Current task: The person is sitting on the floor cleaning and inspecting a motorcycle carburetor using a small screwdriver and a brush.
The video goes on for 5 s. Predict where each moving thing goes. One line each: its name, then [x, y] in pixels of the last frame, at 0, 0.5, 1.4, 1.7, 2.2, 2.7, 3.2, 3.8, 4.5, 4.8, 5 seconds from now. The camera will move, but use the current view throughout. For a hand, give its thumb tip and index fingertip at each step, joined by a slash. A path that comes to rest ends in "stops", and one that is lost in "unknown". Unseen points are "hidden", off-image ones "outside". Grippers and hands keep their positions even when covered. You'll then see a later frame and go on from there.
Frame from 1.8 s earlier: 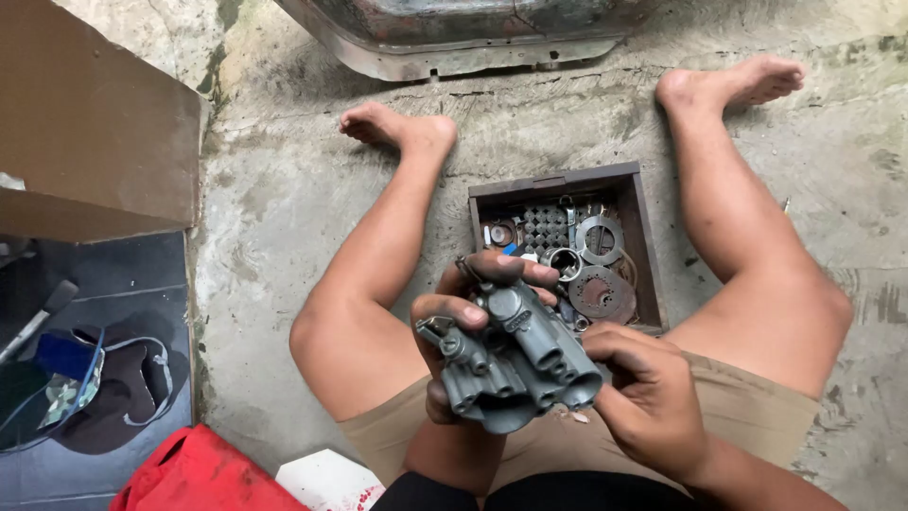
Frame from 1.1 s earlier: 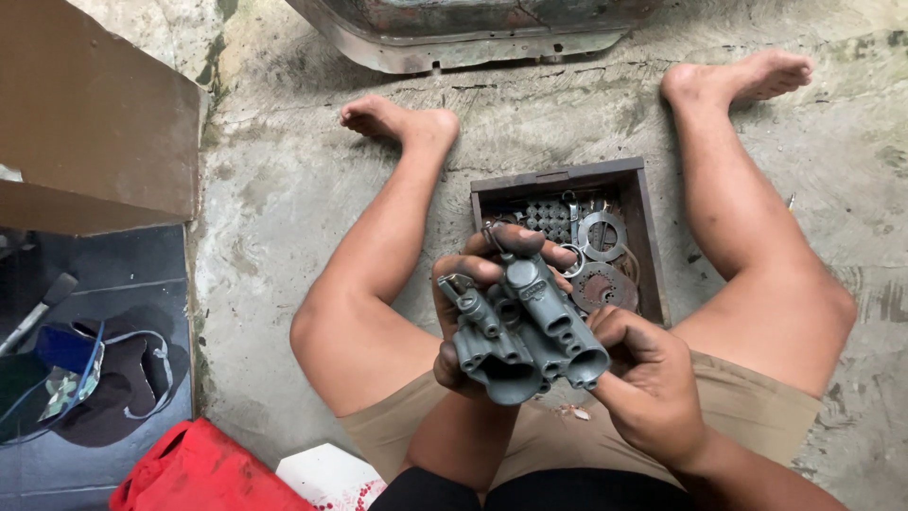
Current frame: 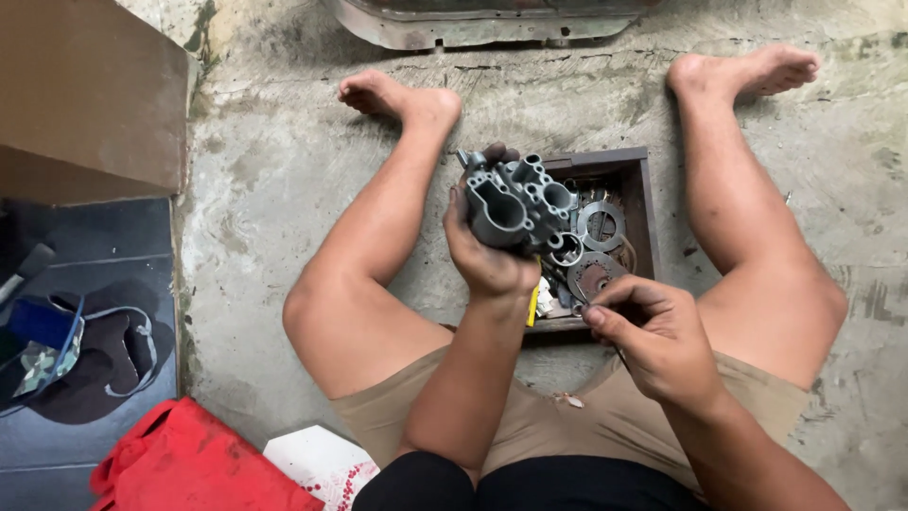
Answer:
gray metal carburetor body: [516, 206] [524, 198] [509, 205] [506, 215] [513, 214] [498, 210] [484, 230] [557, 296] [561, 219] [561, 214] [563, 211]
thin metal screwdriver: [604, 334] [625, 307] [604, 286] [592, 295] [593, 297] [597, 304] [630, 326] [678, 406] [646, 360] [641, 356] [643, 364]
left hand: [452, 192]/[483, 154] [466, 174]/[515, 157] [453, 210]/[474, 161] [456, 227]/[470, 166] [459, 226]/[478, 161] [447, 218]/[462, 159] [424, 218]/[468, 162] [518, 312]/[593, 244] [497, 200]/[551, 173] [494, 199]/[540, 184] [493, 200]/[542, 183]
right hand: [587, 313]/[591, 320] [612, 312]/[632, 307] [614, 290]/[620, 287] [596, 303]/[598, 303] [593, 308]/[596, 317] [606, 313]/[601, 337] [635, 342]/[633, 331] [639, 392]/[660, 387] [628, 371]/[635, 353] [621, 371]/[634, 355] [625, 373]/[640, 360]

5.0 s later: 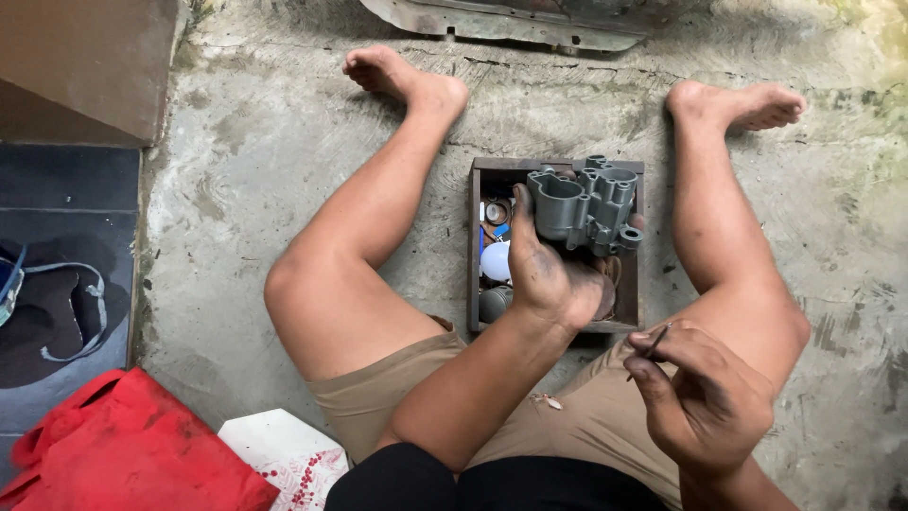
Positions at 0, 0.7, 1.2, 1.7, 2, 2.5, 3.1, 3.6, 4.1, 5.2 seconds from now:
gray metal carburetor body: [585, 206] [522, 205] [515, 209] [522, 212] [541, 228] [557, 258] [568, 266] [576, 277] [578, 264] [578, 265]
thin metal screwdriver: [648, 353] [594, 272] hidden hidden hidden hidden hidden hidden hidden hidden
yellow-handled brush: hidden hidden [518, 304] [602, 293] [605, 294] [636, 281] [628, 292] [632, 291] [626, 281] [616, 283]
left hand: [517, 187]/[568, 177] [452, 180]/[485, 157] [450, 189]/[484, 158] [470, 197]/[484, 158] [507, 224]/[515, 167] [533, 261]/[562, 195] [559, 298]/[565, 205] [596, 312]/[575, 216] [590, 301]/[570, 207] [605, 314]/[579, 209]
right hand: [629, 361]/[647, 349] [597, 288]/[600, 283] [520, 299]/[530, 301] [605, 311]/[586, 301] [616, 301]/[605, 278] [646, 285]/[637, 270] [633, 302]/[637, 286] [638, 297]/[654, 292] [639, 289]/[654, 286] [619, 285]/[627, 282]

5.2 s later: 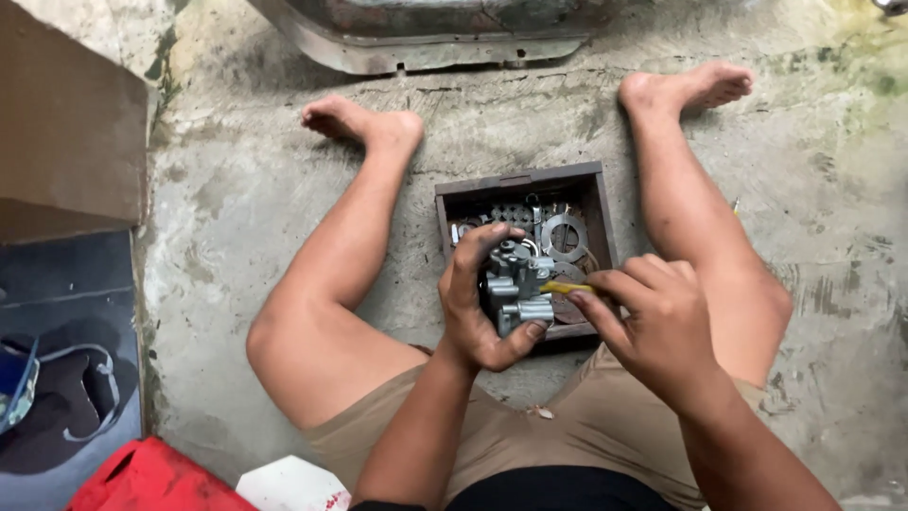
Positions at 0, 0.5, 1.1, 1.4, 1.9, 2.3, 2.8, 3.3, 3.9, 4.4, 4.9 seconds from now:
gray metal carburetor body: [516, 287] [527, 291] [513, 297] [504, 285] [501, 248] [510, 265] [515, 267] [522, 256] [516, 273] [517, 266] [532, 247]
yellow-handled brush: [576, 288] [594, 281] [594, 258] [575, 267] [590, 250] [574, 251] [566, 261] [552, 299] [593, 277] [595, 266] [561, 261]
left hand: [550, 334]/[510, 230] [543, 329]/[531, 222] [486, 300]/[523, 213] [456, 283]/[523, 214] [459, 226]/[493, 199] [465, 228]/[494, 217] [479, 231]/[504, 228] [493, 233]/[516, 205] [488, 238]/[516, 216] [488, 236]/[513, 215] [491, 230]/[510, 208]
right hand: [576, 292]/[585, 287] [601, 285]/[612, 275] [617, 265]/[628, 252] [587, 271]/[583, 270] [593, 258]/[592, 257] [589, 256]/[594, 253] [581, 269]/[588, 268] [564, 303]/[574, 296] [601, 284]/[606, 272] [604, 275]/[614, 264] [577, 266]/[592, 264]

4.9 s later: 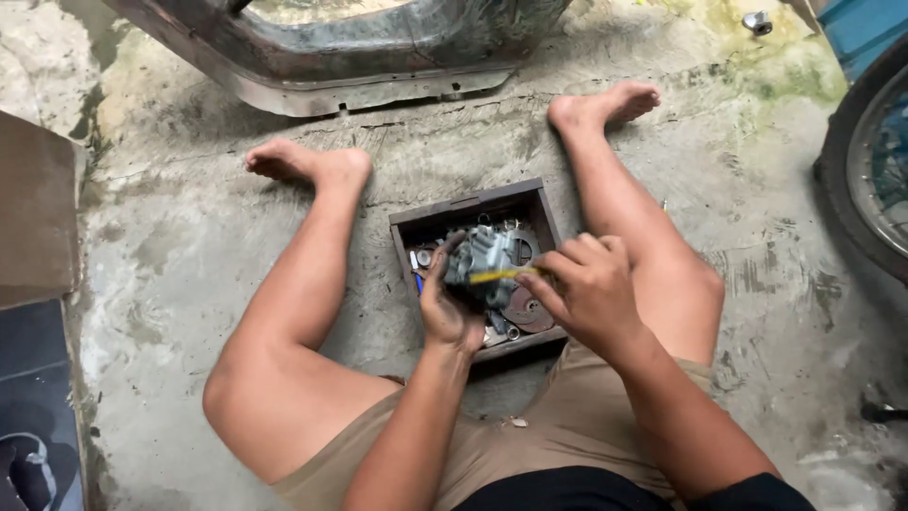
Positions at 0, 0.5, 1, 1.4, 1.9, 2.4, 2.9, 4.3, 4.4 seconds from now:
yellow-handled brush: [509, 274] [532, 263] [531, 259] [533, 255] [528, 259] [518, 273] [507, 275] [521, 259] [514, 260]
left hand: [441, 255]/[457, 233] [468, 261]/[477, 231] [467, 253]/[476, 222] [468, 253]/[481, 230] [463, 251]/[467, 231] [461, 254]/[463, 229] [459, 262]/[457, 230] [461, 256]/[457, 225] [459, 253]/[455, 222]
right hand: [524, 276]/[537, 273] [543, 268]/[556, 263] [545, 263]/[556, 260] [550, 259]/[558, 254] [540, 264]/[546, 265] [523, 276]/[530, 284] [515, 275]/[521, 288] [529, 260]/[532, 274] [523, 265]/[529, 277]

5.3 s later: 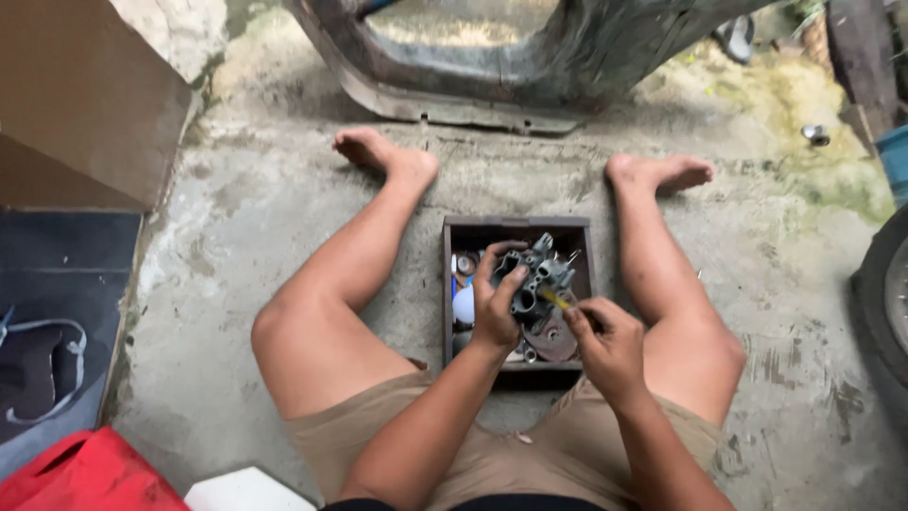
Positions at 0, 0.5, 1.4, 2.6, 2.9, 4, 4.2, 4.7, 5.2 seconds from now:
gray metal carburetor body: [533, 282] [517, 290] [517, 298] [528, 345] [532, 346] [529, 337] stops
yellow-handled brush: [560, 302] [546, 310] [541, 296] [549, 349] [555, 352] [548, 346] stops
left hand: [526, 271]/[528, 249] [506, 282]/[510, 263] [495, 274]/[503, 261] [494, 316]/[510, 301] [499, 323]/[520, 301] [505, 322]/[519, 290] [504, 320]/[522, 289] [501, 322]/[519, 289] [497, 317]/[506, 283]
right hand: [569, 310]/[569, 323] [555, 320]/[551, 325] [550, 305]/[559, 304] [553, 361]/[557, 356] [559, 369]/[562, 361] [552, 364]/[556, 359] [550, 363]/[554, 358] [548, 360]/[554, 363] [555, 365]/[560, 352]

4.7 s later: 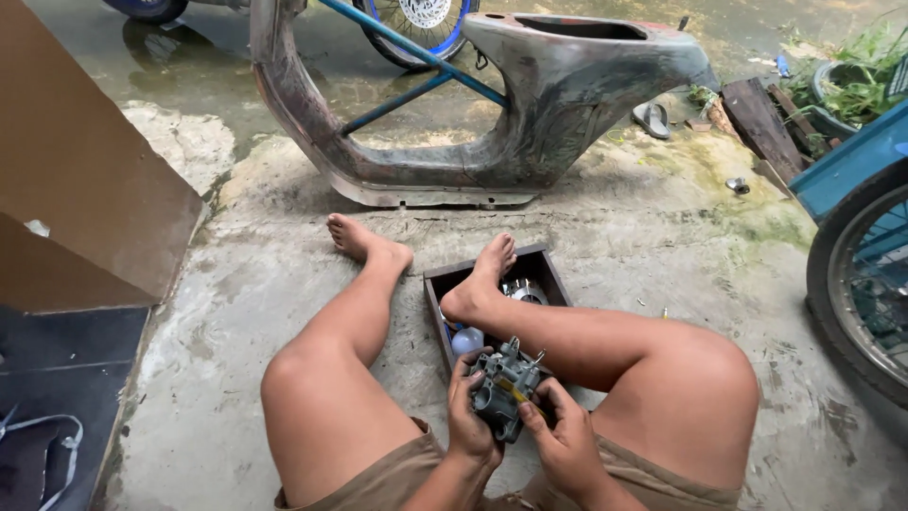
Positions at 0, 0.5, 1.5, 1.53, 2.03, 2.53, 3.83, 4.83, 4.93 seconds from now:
gray metal carburetor body: [505, 389] [502, 387] [481, 391] [473, 387] [484, 387] [486, 410] [496, 407] [467, 344] [468, 341]
yellow-handled brush: [519, 396] [520, 394] [505, 399] [497, 398] [507, 403] [510, 430] [523, 430] [511, 353] [510, 371]
dark wooden drawer of parts: [502, 317] [502, 317] [502, 317] [502, 317] [503, 352] [508, 319] [510, 308] stops
left hand: [478, 379]/[489, 350] [474, 376]/[478, 346] [468, 374]/[463, 368] [461, 374]/[457, 370] [466, 375]/[464, 375] [469, 393]/[470, 392] [511, 433]/[497, 405] [441, 334]/[450, 307] [442, 332]/[449, 308]
right hand: [524, 409]/[531, 411] [530, 410]/[533, 398] [565, 393]/[531, 364] [577, 371]/[549, 361] [510, 397]/[506, 405] [487, 388]/[492, 380] [542, 435]/[530, 422] [527, 364]/[519, 350] [528, 374]/[520, 361]

